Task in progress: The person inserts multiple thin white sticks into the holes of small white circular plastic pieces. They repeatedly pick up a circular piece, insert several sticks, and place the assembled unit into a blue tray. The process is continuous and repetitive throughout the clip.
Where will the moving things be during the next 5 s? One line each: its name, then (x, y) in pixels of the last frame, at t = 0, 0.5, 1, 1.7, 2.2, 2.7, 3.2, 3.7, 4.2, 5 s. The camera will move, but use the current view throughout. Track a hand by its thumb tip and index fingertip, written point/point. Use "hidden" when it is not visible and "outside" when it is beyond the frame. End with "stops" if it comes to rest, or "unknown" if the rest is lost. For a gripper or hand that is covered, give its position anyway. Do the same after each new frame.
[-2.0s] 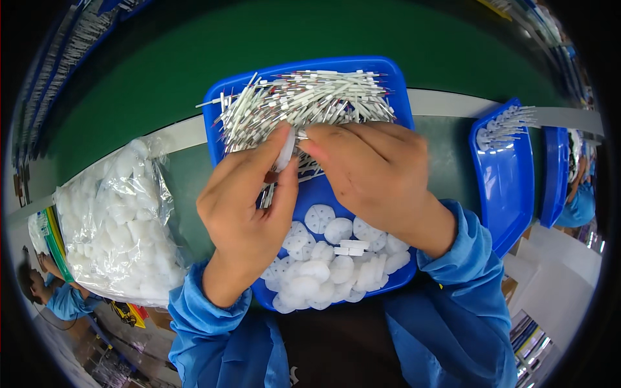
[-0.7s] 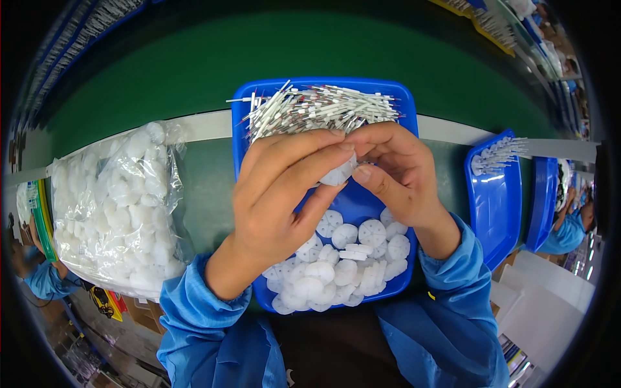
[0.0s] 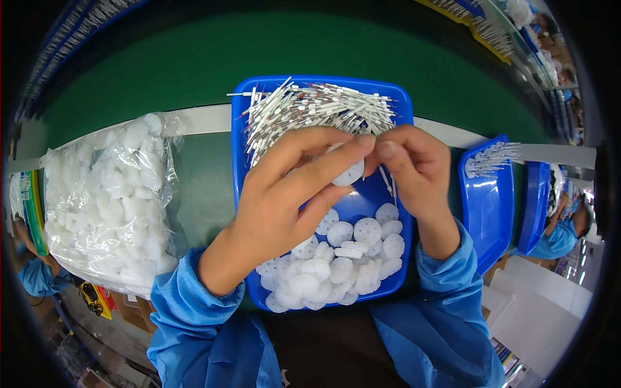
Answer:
white perforated plastic disc: (346, 167) (306, 138) (311, 136) (318, 155) (334, 160) (344, 169) (351, 169) (315, 152) (311, 137) (316, 138)
thin white stick: hidden (318, 181) (328, 177) (339, 188) hidden hidden hidden (308, 198) (316, 190) hidden
thin white stick: hidden (330, 172) (341, 168) hidden hidden hidden hidden (323, 197) (328, 182) hidden
thin white stick: hidden (356, 172) (348, 150) (334, 146) hidden hidden hidden (337, 191) (342, 174) hidden
thin white stick: hidden hidden hidden hidden hidden hidden hidden (372, 174) (352, 152) (354, 150)
left hand: (338, 184)/(356, 149) (307, 146)/(312, 112) (308, 151)/(314, 118) (309, 171)/(320, 138) (330, 182)/(330, 137) (336, 186)/(347, 146) (335, 187)/(352, 152) (313, 158)/(323, 123) (303, 149)/(309, 115) (307, 155)/(315, 126)
right hand: (368, 160)/(369, 150) (372, 166)/(363, 161) (345, 158)/(347, 143) (336, 157)/(342, 147) (350, 165)/(353, 134) (356, 178)/(357, 143) (369, 178)/(372, 156) (385, 187)/(381, 169) (349, 162)/(355, 147) (355, 163)/(355, 148)

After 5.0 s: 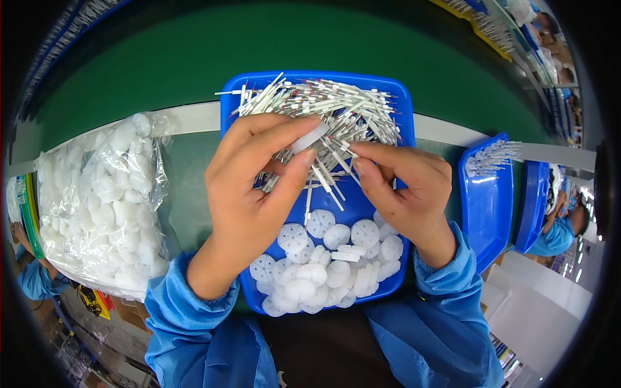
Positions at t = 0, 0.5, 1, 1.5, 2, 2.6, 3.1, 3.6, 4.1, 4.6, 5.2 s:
white perforated plastic disc: (310, 138) (320, 151) (317, 150) (332, 173) (342, 174) (297, 134) (310, 139) (316, 138) (322, 150) (319, 149) (335, 172)
thin white stick: (350, 150) (341, 149) (336, 146) hidden hidden (331, 172) (341, 172) (343, 173) hidden hidden hidden
thin white stick: hidden hidden hidden hidden hidden (372, 177) (348, 155) (349, 154) (346, 149) (338, 146) hidden
left hand: (301, 156)/(308, 124) (312, 166)/(323, 136) (319, 170)/(316, 132) (331, 192)/(339, 147) (335, 195)/(345, 148) (282, 145)/(306, 113) (296, 158)/(303, 116) (304, 157)/(315, 126) (310, 166)/(326, 136) (318, 171)/(320, 134) (327, 192)/(335, 150)
right hand: (351, 164)/(351, 148) (341, 159)/(350, 155) (336, 161)/(344, 148) (348, 175)/(350, 147) (366, 190)/(373, 164) (364, 183)/(358, 172) (355, 167)/(350, 148) (355, 166)/(351, 146) (346, 161)/(359, 155) (342, 164)/(349, 146) (353, 179)/(352, 144)

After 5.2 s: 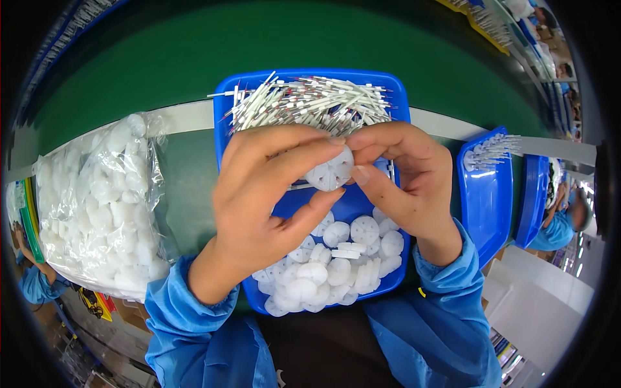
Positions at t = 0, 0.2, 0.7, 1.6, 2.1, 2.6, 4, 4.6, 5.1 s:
white perforated plastic disc: (330, 168) (335, 169) (345, 177) (353, 198) (348, 198) (378, 195) (488, 171) stops
white perforated plastic disc: hidden hidden hidden hidden hidden hidden hidden (302, 213) (292, 155)
thin white stick: hidden hidden hidden hidden hidden hidden hidden (344, 185) (374, 187)
left hand: (323, 189)/(329, 146) (324, 187)/(336, 146) (325, 192)/(348, 155) (328, 210)/(361, 153) (330, 204)/(341, 193) (293, 206)/(308, 193) (287, 215)/(298, 197) (297, 220)/(302, 205) (288, 168)/(292, 132)
right hand: (349, 175)/(347, 139) (353, 173)/(354, 141) (357, 176)/(358, 155) (375, 205)/(380, 196) (373, 204)/(377, 194) (409, 204)/(414, 198) (380, 193)/(383, 183) (365, 193)/(361, 183) (359, 192)/(380, 180)

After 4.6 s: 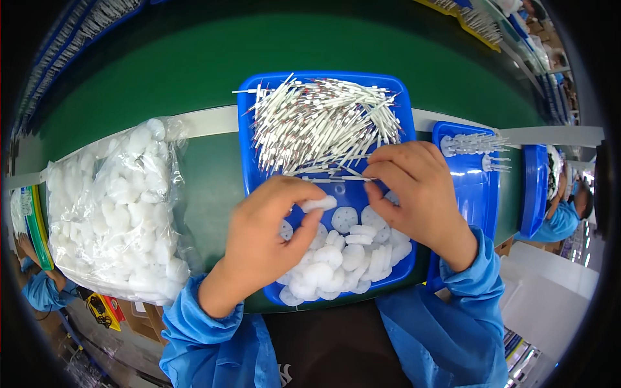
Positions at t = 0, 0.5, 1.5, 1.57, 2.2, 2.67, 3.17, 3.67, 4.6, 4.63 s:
white perforated plastic disc: (318, 204) (309, 148) (298, 144) (298, 142) (318, 162) (317, 158) (334, 172) (333, 188) (305, 150) (306, 150)
thin white stick: (355, 178) (384, 170) (343, 152) (342, 151) (335, 149) hidden hidden hidden (339, 178) (339, 176)
left hand: (314, 212)/(319, 195) (307, 161)/(310, 127) (298, 161)/(295, 122) (297, 161)/(297, 123) (306, 178)/(313, 141) (330, 181)/(315, 131) (324, 187)/(332, 155) (343, 204)/(347, 163) (303, 164)/(303, 129) (303, 164)/(304, 130)
right hand: (375, 185)/(371, 174) (372, 175)/(389, 161) (344, 170)/(344, 143) (344, 167)/(346, 141) (344, 161)/(349, 141) (341, 166)/(341, 132) (340, 185)/(332, 142) (361, 168)/(364, 154) (352, 170)/(350, 152) (352, 170)/(350, 152)

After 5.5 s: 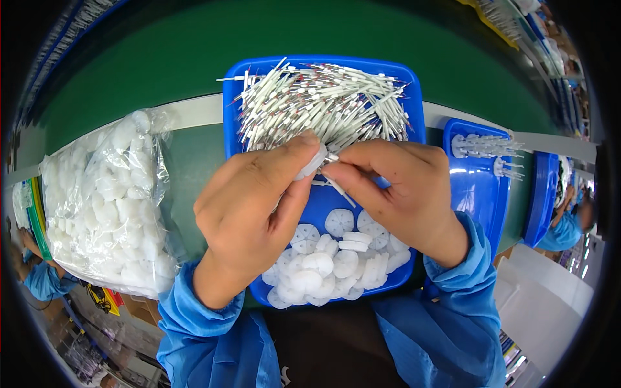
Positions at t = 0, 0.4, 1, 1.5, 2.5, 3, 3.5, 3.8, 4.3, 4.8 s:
white perforated plastic disc: (311, 162) (320, 169) (328, 172) (334, 173) (252, 131) (287, 142) (286, 140) (304, 151) (311, 165) (316, 170)
thin white stick: (338, 189) hidden hidden hidden (279, 179) (314, 186) (306, 180) (312, 190) (335, 200) (317, 193)
thin white stick: (334, 156) hidden hidden hidden (289, 170) (331, 177) (323, 168) hidden hidden hidden
thin white stick: hidden hidden hidden hidden (339, 170) (346, 156) (329, 150) (330, 156) (328, 152) (321, 155)
left hand: (299, 168)/(308, 139) (311, 187)/(312, 150) (322, 192)/(324, 151) (322, 192)/(338, 149) (260, 141)/(258, 98) (286, 159)/(287, 116) (284, 158)/(288, 120) (290, 164)/(305, 130) (305, 182)/(308, 143) (324, 190)/(321, 139)
right hand: (330, 171)/(345, 162) (334, 169)/(347, 155) (345, 182)/(343, 145) (350, 187)/(349, 146) (366, 181)/(350, 165) (346, 166)/(345, 147) (338, 170)/(334, 150) (332, 175)/(340, 158) (335, 168)/(342, 151) (337, 175)/(336, 141)

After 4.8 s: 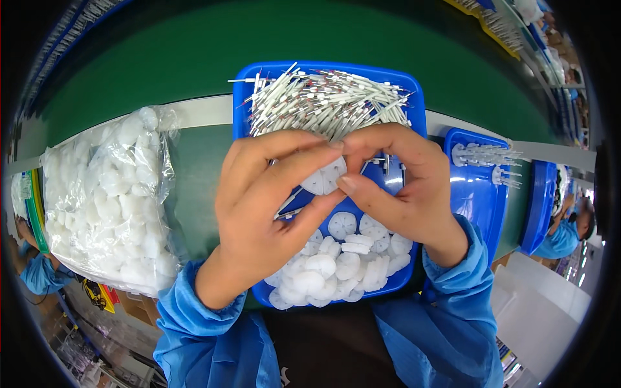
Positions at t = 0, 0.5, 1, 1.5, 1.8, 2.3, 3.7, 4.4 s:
white perforated plastic disc: (323, 174) (323, 168) (277, 129) (297, 143) (310, 148) (322, 168) (342, 183) (311, 162)
thin white stick: (323, 196) (304, 189) (284, 181) (313, 192) (325, 192) hidden hidden hidden
thin white stick: hidden hidden (300, 172) (323, 183) hidden hidden hidden hidden
thin white stick: (328, 160) (321, 164) (314, 168) (338, 173) hidden hidden hidden hidden
thin white stick: hidden hidden (352, 167) (345, 157) (342, 158) (338, 158) hidden hidden
left hand: (329, 194)/(329, 144) (320, 185)/(325, 141) (275, 143)/(282, 101) (296, 160)/(303, 122) (301, 167)/(312, 129) (315, 187)/(320, 147) (336, 199)/(342, 163) (296, 172)/(321, 138)
right hand: (343, 179)/(344, 146) (348, 184)/(356, 160) (368, 177)/(361, 163) (353, 170)/(347, 150) (341, 173)/(349, 154) (346, 174)/(351, 156) (348, 191)/(353, 150) (396, 167)/(392, 160)

